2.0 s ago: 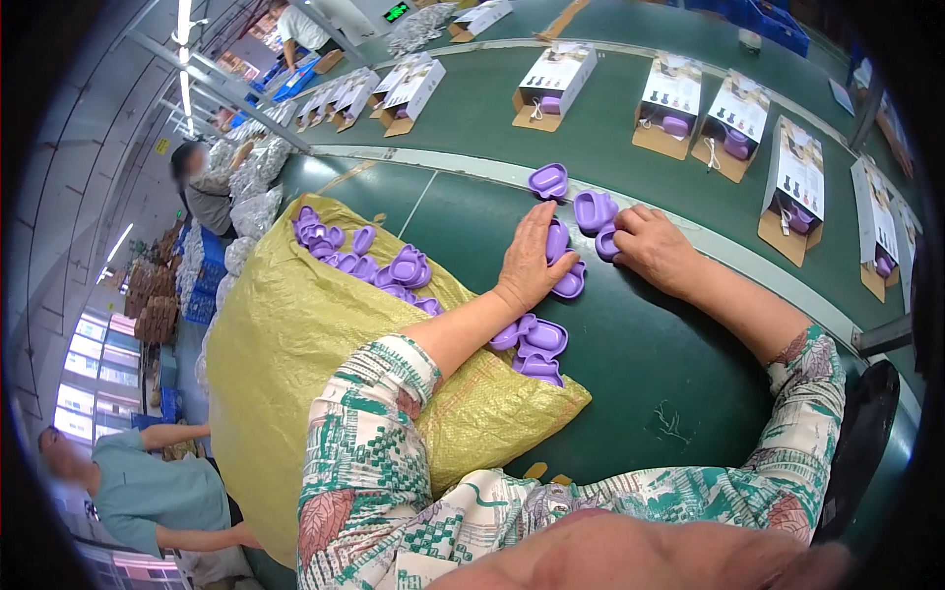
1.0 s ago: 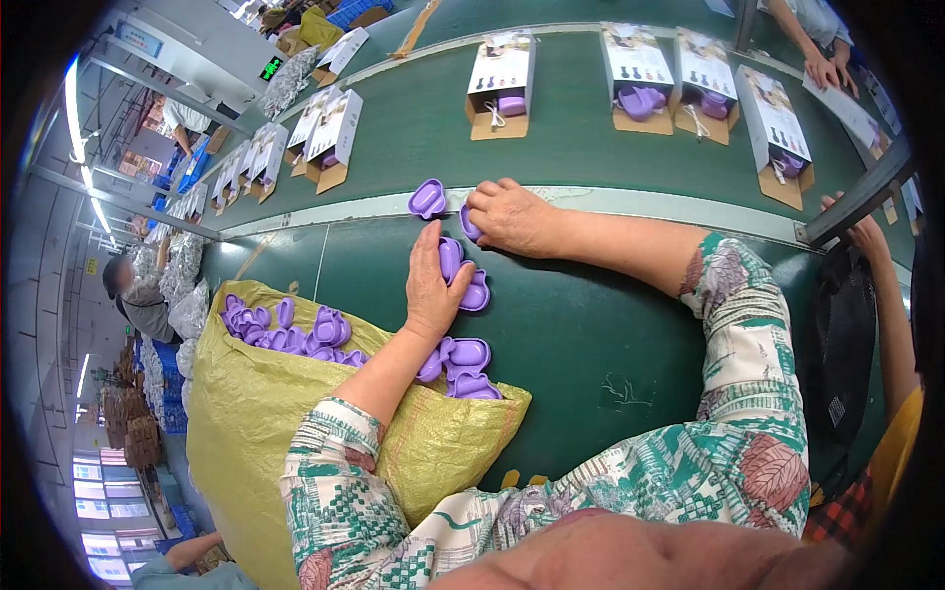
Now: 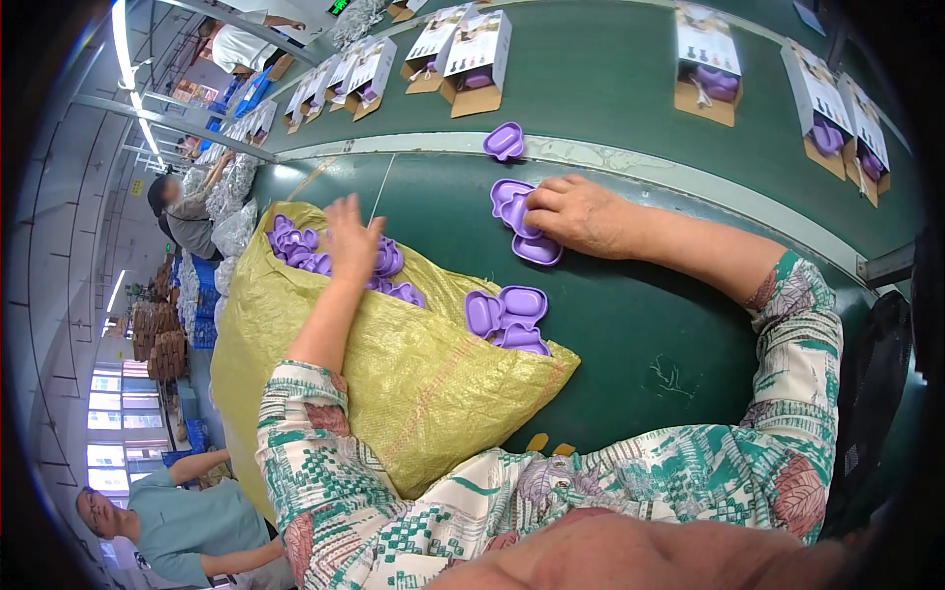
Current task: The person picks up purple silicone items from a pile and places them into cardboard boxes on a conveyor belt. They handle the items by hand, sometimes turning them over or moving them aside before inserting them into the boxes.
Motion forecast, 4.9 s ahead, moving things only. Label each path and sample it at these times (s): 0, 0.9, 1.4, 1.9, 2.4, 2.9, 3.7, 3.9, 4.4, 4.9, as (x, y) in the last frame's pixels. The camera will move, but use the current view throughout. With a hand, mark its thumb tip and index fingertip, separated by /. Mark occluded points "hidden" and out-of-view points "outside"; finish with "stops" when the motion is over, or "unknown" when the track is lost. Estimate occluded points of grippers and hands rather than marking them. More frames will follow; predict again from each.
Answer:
purple silicone tray: (503, 142) (503, 142) (503, 142) (537, 120) (643, 63) (821, 124) stops
purple silicone tray: (537, 248) (537, 248) (537, 248) (537, 248) (537, 248) (591, 238) (730, 92) stops
purple silicone tray: (521, 215) (555, 162) (641, 81) (890, 199) (890, 199) (890, 199) (890, 199) (890, 199) hidden hidden
purple silicone tray: hidden (450, 229) (490, 155) stops
purple silicone tray: hidden (425, 241) (519, 168) (519, 168) (519, 168) (519, 168) (519, 168) (525, 156) (646, 114) (706, 68)
left hand: (381, 220)/(351, 196) (423, 273)/(404, 254) (531, 261)/(524, 225) (373, 209)/(350, 203) (402, 241)/(391, 234) (500, 228)/(486, 197) (430, 196)/(422, 180) (442, 192)/(435, 177) unknown
right hand: (549, 238)/(532, 223) (573, 184)/(571, 175) (637, 79)/(632, 73) (551, 133)/(540, 126) (650, 79)/(647, 73) (607, 274)/(607, 250) (554, 172)/(530, 141) (547, 190)/(534, 177) (652, 138)/(653, 125) (584, 130)/(572, 119)

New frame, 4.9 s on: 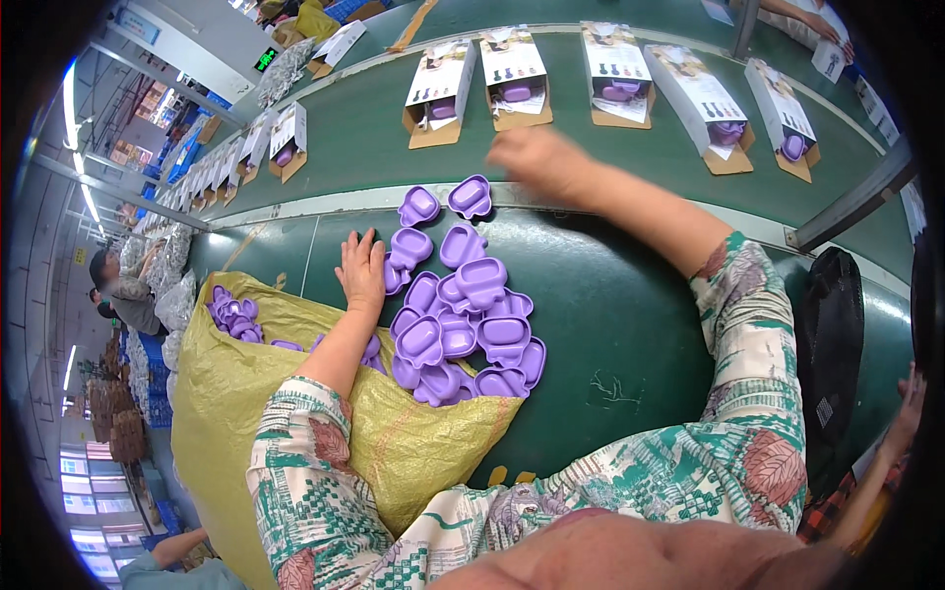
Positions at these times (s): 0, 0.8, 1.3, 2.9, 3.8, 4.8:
purple silicone tray: (470, 196) (521, 108) (577, 106) (577, 106) hidden hidden
purple silicone tray: (418, 205) (418, 205) (501, 158) (484, 116) (598, 101) (598, 101)
purple silicone tray: hidden hidden hidden (495, 211) (510, 161) (710, 119)
purple silicone tray: (481, 280) (481, 280) (481, 280) (481, 280) (481, 280) (476, 217)
purple silicone tray: (527, 361) (527, 361) (527, 361) (527, 361) (500, 298) (484, 265)
right hand: (510, 170)/(498, 161) (519, 143)/(510, 134) (528, 174)/(525, 166) (501, 129)/(497, 119) (529, 192)/(507, 179) (518, 227)/(507, 222)

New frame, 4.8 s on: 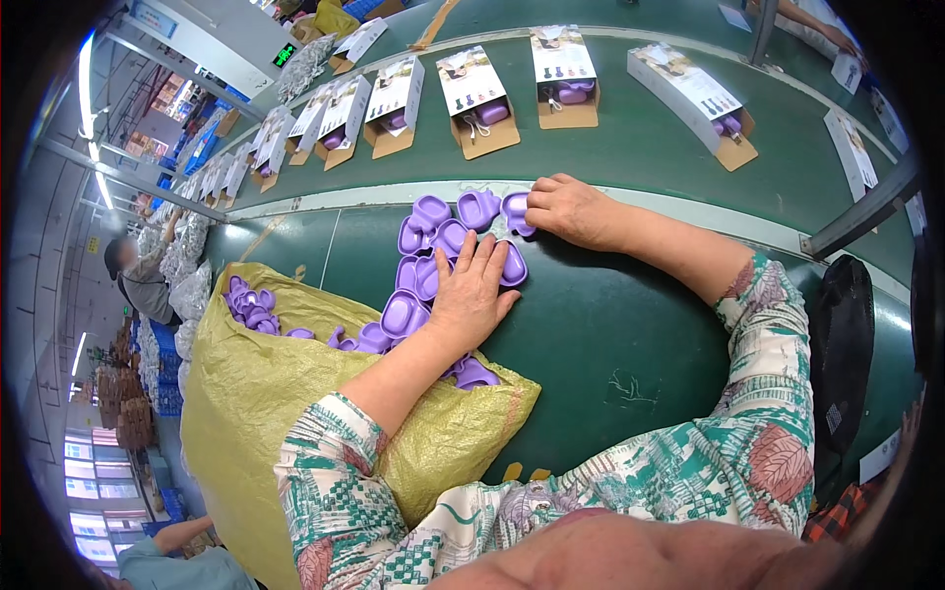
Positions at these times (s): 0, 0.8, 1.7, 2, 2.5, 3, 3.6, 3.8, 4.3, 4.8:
purple silicone tray: (518, 211) (709, 143) (709, 143) (709, 143) (709, 143) hidden hidden hidden hidden hidden
purple silicone tray: (478, 208) (471, 210) (557, 101) (557, 101) (557, 101) (557, 101) hidden hidden hidden hidden
purple silicone tray: (509, 263) (509, 264) (492, 252) (494, 182) (664, 132) stops
purple silicone tray: (453, 239) (453, 239) (453, 239) (453, 239) (453, 239) (449, 180) (555, 106) stops
purple silicone tray: hidden hidden hidden hidden (429, 255) (469, 210) (469, 210) (481, 201) (533, 121) (600, 123)
purple silicone tray: hidden hidden hidden (475, 298) (491, 276) (491, 276) (491, 276) (491, 276) (491, 276) (497, 195)
purple silicone tray: hidden hidden hidden hidden hidden (414, 236) (414, 235) (422, 234) (425, 231) (430, 225)
left hand: (511, 297)/(504, 242) (509, 294)/(502, 245) (497, 279)/(481, 234) (478, 287)/(455, 239) (444, 314)/(429, 264) (460, 289)/(451, 247) (452, 282)/(447, 251) (454, 279)/(450, 250) (457, 277)/(454, 250) (462, 269)/(458, 243)
right hand: (544, 226)/(534, 221) (489, 219)/(478, 209) (519, 254)/(513, 238) (518, 201)/(506, 190) (502, 140)/(490, 134) (491, 187)/(472, 178) (515, 193)/(506, 177) (505, 214)/(503, 206) (534, 136)/(533, 128) (521, 211)/(517, 203)

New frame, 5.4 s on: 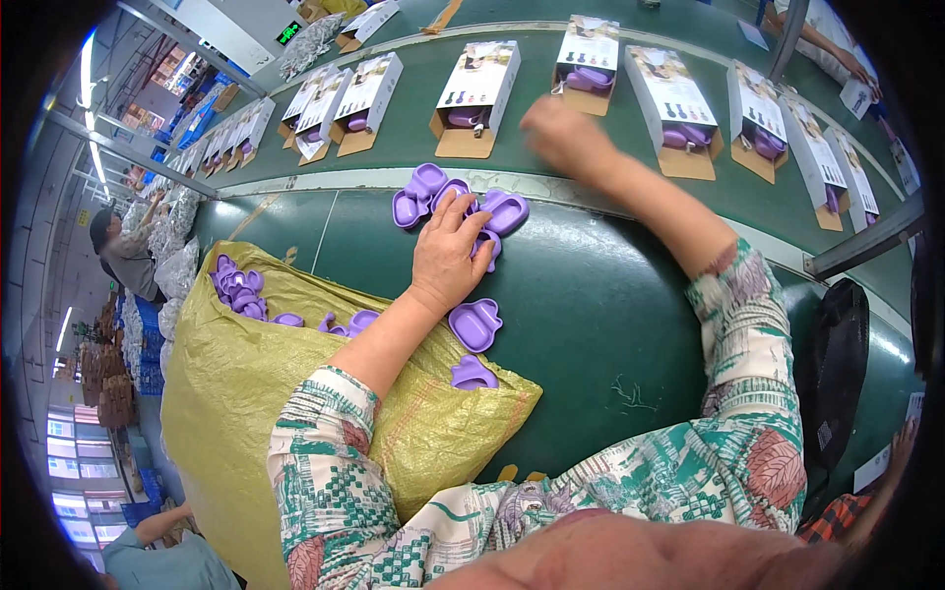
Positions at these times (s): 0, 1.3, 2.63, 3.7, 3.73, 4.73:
purple silicone tray: (503, 211) (621, 131) (621, 131) hidden hidden hidden
purple silicone tray: (428, 181) (452, 166) (750, 157) (750, 157) (750, 157) hidden
purple silicone tray: (409, 208) (409, 208) (441, 200) (472, 191) stops
purple silicone tray: hidden (480, 247) (523, 204) (650, 132) (654, 133) (756, 167)
purple silicone tray: (452, 196) (454, 198) (546, 161) stops
left hand: (486, 244)/(485, 216) (491, 246)/(490, 208) (472, 241)/(454, 198) (478, 229)/(472, 197) (477, 229)/(472, 198) (481, 233)/(481, 202)
right hand: (536, 145)/(530, 131) (479, 170)/(473, 165) (529, 227)/(519, 201) (645, 143)/(639, 134) (632, 149)/(624, 140) (521, 222)/(517, 216)

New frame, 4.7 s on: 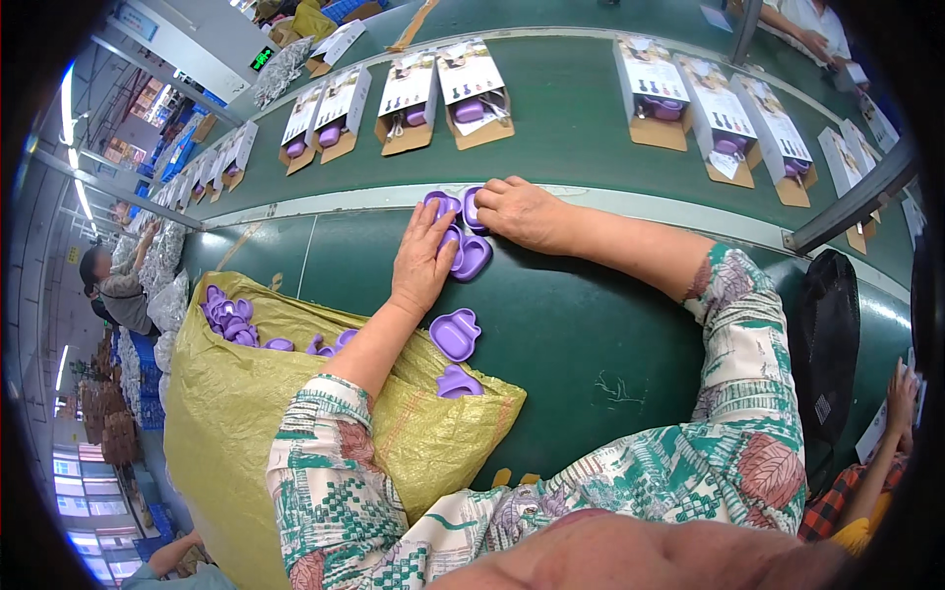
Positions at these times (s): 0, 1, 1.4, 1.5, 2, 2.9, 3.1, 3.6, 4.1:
purple silicone tray: (440, 205) (506, 172) (556, 107) (572, 106) (741, 140) (741, 140) (741, 140) (741, 140) hidden
purple silicone tray: (475, 208) (652, 118) (652, 118) (652, 118) (652, 118) (652, 118) (652, 118) hidden hidden
purple silicone tray: (472, 257) (472, 257) (507, 225) (522, 216) (530, 196) (621, 134) stops
purple silicone tray: (452, 248) (470, 224) (471, 226) (490, 206) (480, 192) (478, 192) (490, 190) (592, 114) (654, 122)
purple silicone tray: (455, 333) (455, 333) (471, 320) (485, 303) (471, 271) stops
purple silicone tray: hidden hidden hidden hidden hidden hidden (346, 349) (380, 320) (417, 285)
purple silicone tray: hidden hidden hidden hidden hidden hidden hidden (383, 345) (434, 293)
purple silicone tray: hidden hidden hidden hidden hidden hidden hidden (352, 361) (398, 260)
yellow woven sack: (317, 406) (317, 406) (317, 406) (317, 406) (317, 406) (325, 452) (326, 450) (303, 415) (303, 415)
left hand: (455, 241)/(452, 211) (472, 234)/(461, 193) (487, 306)/(488, 255) (499, 288)/(500, 239) (432, 331)/(432, 289) (312, 434)/(298, 390) (322, 418)/(317, 377) (362, 398)/(353, 343) (408, 319)/(406, 277)
right hand: (493, 227)/(489, 221) (528, 190)/(525, 182) (567, 114)/(563, 109) (582, 105)/(577, 101) (543, 212)/(542, 207) (499, 215)/(486, 199) (507, 213)/(499, 202) (604, 133)/(605, 129) (593, 208)/(588, 198)

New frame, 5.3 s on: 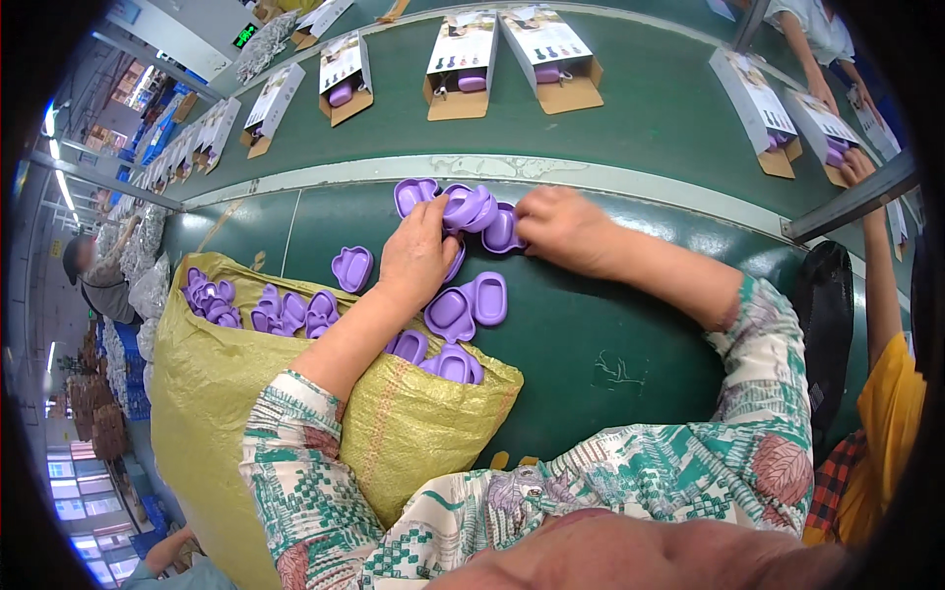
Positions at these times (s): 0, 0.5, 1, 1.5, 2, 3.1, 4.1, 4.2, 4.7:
purple silicone tray: (502, 227) (625, 82) (687, 96) (687, 96) hidden hidden hidden hidden hidden
purple silicone tray: (464, 205) (482, 196) (517, 168) (508, 168) (508, 168) (508, 168) (611, 80) (615, 79) (681, 95)
purple silicone tray: (480, 212) (512, 204) (538, 199) (642, 89) (703, 112) (703, 112) hidden hidden hidden
purple silicone tray: hidden hidden (516, 184) (525, 204) (525, 204) (663, 95) (768, 130) (768, 130) hidden
purple silicone tray: (415, 196) (415, 196) (415, 196) (419, 192) (418, 197) (412, 199) (417, 194) (416, 194) (475, 163)
purple silicone tray: (452, 258) (452, 258) (452, 258) (452, 258) (452, 258) (452, 258) (452, 258) (452, 258) (483, 222)
left hand: (453, 239)/(443, 198) (473, 231)/(464, 184) (502, 200)/(495, 162) (418, 207)/(406, 174) (420, 220)/(404, 191) (413, 222)/(403, 191) (417, 218)/(404, 189) (416, 218)/(402, 188) (461, 185)/(454, 154)
right hand: (534, 248)/(527, 233) (634, 95)/(630, 88) (550, 220)/(547, 201) (658, 89)/(659, 85) (552, 234)/(543, 210) (665, 95)/(668, 92) (624, 93)/(622, 88) (623, 91)/(622, 86) (508, 169)/(494, 156)

